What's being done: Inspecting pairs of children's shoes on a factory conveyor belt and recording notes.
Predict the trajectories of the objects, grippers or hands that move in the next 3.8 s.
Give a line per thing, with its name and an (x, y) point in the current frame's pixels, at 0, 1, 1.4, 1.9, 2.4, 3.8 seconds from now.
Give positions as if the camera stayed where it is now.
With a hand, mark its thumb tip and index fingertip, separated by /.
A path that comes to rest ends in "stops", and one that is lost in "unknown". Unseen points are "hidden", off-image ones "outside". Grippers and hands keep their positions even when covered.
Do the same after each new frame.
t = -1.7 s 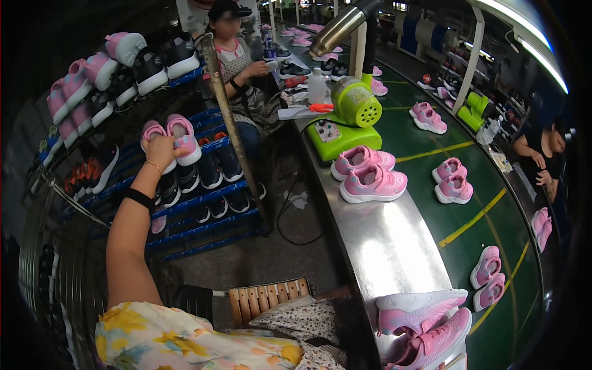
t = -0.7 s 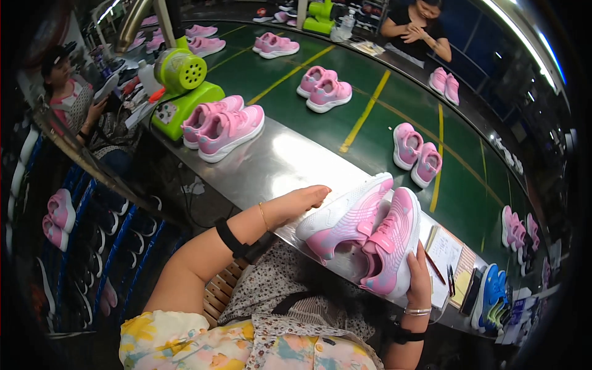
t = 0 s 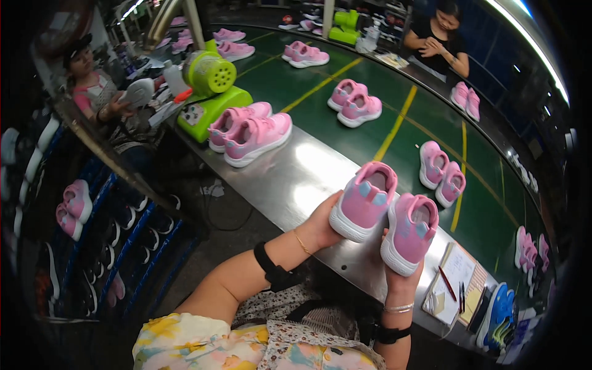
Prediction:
pair of pink sneakers: (387, 216) (376, 216) (379, 215) (497, 209) (503, 217) (503, 217)
pair of pink sneakers: (441, 173) (441, 173) (441, 173) (441, 173) (446, 173) (357, 226)
left hand: (346, 189)/(367, 190) (348, 227)/(354, 209) (333, 211)/(335, 206) (320, 211)/(322, 207) (323, 213)/(323, 211) (354, 240)/(346, 208)
right hand: (423, 239)/(409, 225) (375, 267)/(381, 243) (371, 269)/(387, 246) (504, 224)/(519, 210) (435, 193)/(447, 177) (391, 247)/(395, 236)

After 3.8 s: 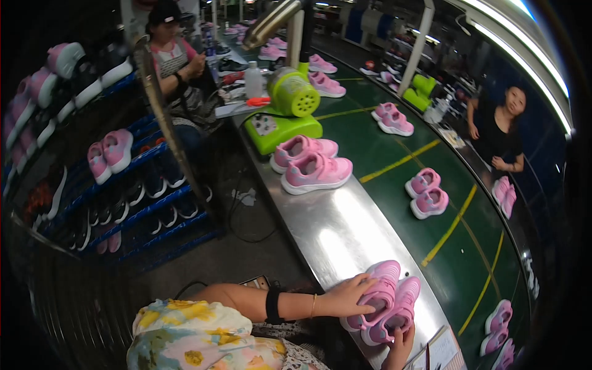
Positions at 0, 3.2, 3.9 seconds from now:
left hand: (370, 310)/(375, 278) (158, 322)/(301, 231) (344, 281)/(355, 275)
right hand: (398, 328)/(405, 318) (376, 322)/(392, 312) (394, 327)/(394, 315)

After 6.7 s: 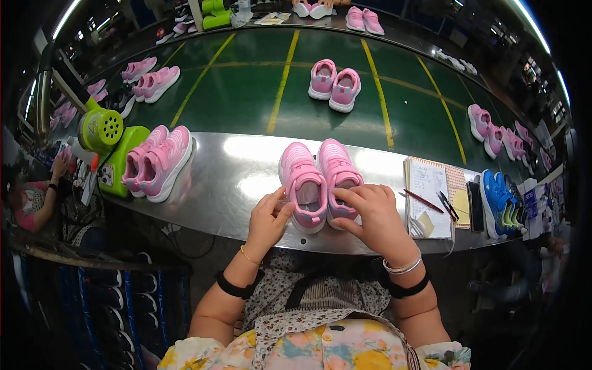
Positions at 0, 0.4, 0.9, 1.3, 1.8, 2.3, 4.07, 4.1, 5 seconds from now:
pair of pink sneakers: (321, 183) (353, 154) (378, 141) (375, 128) (447, 116) stops
pair of pink sneakers: (334, 85) (334, 85) (334, 85) (334, 85) (334, 85) (345, 77) (319, 200) (318, 200) (320, 183)
left hand: (293, 204)/(285, 188) (255, 193)/(257, 186) (249, 195)/(254, 191) (247, 195)/(252, 192) (254, 200)/(256, 198) (257, 200)/(258, 199) (277, 211)/(287, 196) (277, 211)/(287, 196) (292, 222)/(275, 178)
right hand: (338, 223)/(342, 199) (381, 196)/(364, 168) (425, 186)/(391, 156) (379, 179)/(390, 161) (366, 126)/(370, 104) (339, 96)/(346, 94) (359, 218)/(346, 202) (358, 219)/(346, 202) (340, 228)/(358, 196)

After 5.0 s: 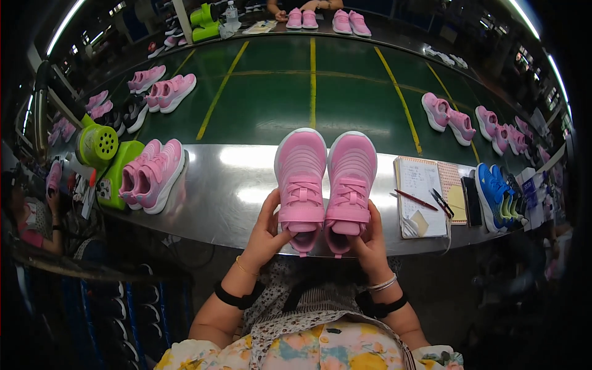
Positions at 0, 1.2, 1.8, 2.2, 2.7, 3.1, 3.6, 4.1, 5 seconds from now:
pair of pink sneakers: (326, 190) (317, 183) (312, 193) (309, 194) (309, 185) (308, 185) (302, 192) (319, 171) (349, 110)
left hand: (297, 230)/(278, 186) (292, 222)/(277, 182) (289, 241)/(269, 190) (266, 211)/(270, 191) (267, 201)/(273, 187) (268, 202)/(273, 190) (275, 217)/(274, 211) (262, 216)/(270, 217) (260, 220)/(266, 220)
right hand: (347, 233)/(362, 200) (345, 219)/(359, 188) (337, 238)/(358, 200) (354, 222)/(355, 199) (355, 211)/(354, 192) (354, 211)/(353, 193) (334, 217)/(342, 199) (358, 207)/(346, 186) (368, 135)/(379, 115)

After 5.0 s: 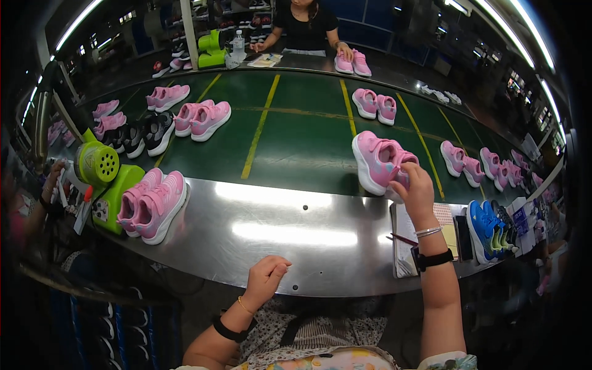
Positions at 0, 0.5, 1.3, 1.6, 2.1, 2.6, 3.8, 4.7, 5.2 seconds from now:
pair of pink sneakers: (153, 204) (153, 204) (154, 202) (158, 201) (275, 227) (311, 248) (313, 241) (308, 249) (292, 245)
left hand: (285, 264)/(288, 263) (291, 265)/(292, 265) (163, 226)/(145, 209) (162, 234)/(150, 222) (288, 272)/(270, 259) (293, 267)/(272, 240) (278, 264)/(284, 246) (289, 284)/(283, 253) (261, 273)/(268, 254)
right hand: (390, 184)/(402, 165) (331, 273)/(343, 267) (342, 255)/(344, 252) (344, 255)/(342, 255) (328, 260)/(334, 238) (341, 256)/(346, 238) (339, 240)/(331, 233) (344, 250)/(330, 239) (314, 276)/(316, 247)

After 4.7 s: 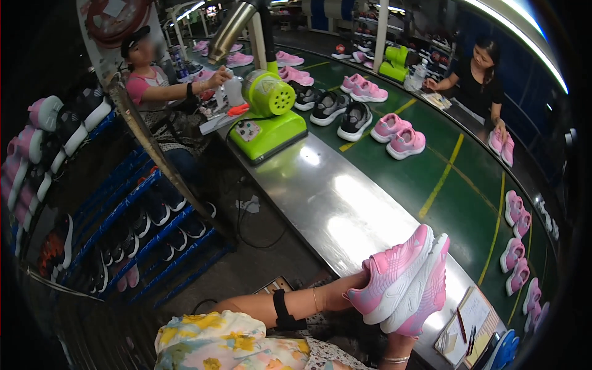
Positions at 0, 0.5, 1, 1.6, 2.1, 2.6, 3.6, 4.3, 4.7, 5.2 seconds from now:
pair of pink sneakers: (403, 282) (410, 269) (421, 258) (419, 245) (403, 245) (387, 240) (392, 238) (490, 205) (503, 211) (503, 211)
left hand: (374, 298)/(387, 272) (358, 275)/(370, 265) (358, 271)/(369, 234) (354, 268)/(371, 235) (362, 267)/(371, 234) (362, 234)/(366, 224) (365, 231)/(367, 225) (363, 230)/(365, 226) (358, 231)/(360, 228) outside
right hand: (426, 301)/(421, 286) (389, 306)/(408, 285) (402, 301)/(428, 280) (395, 298)/(425, 275) (389, 291)/(409, 272) (426, 275)/(424, 263) (396, 289)/(407, 268) (496, 232)/(507, 220) (425, 270)/(433, 260) (396, 278)/(397, 280)

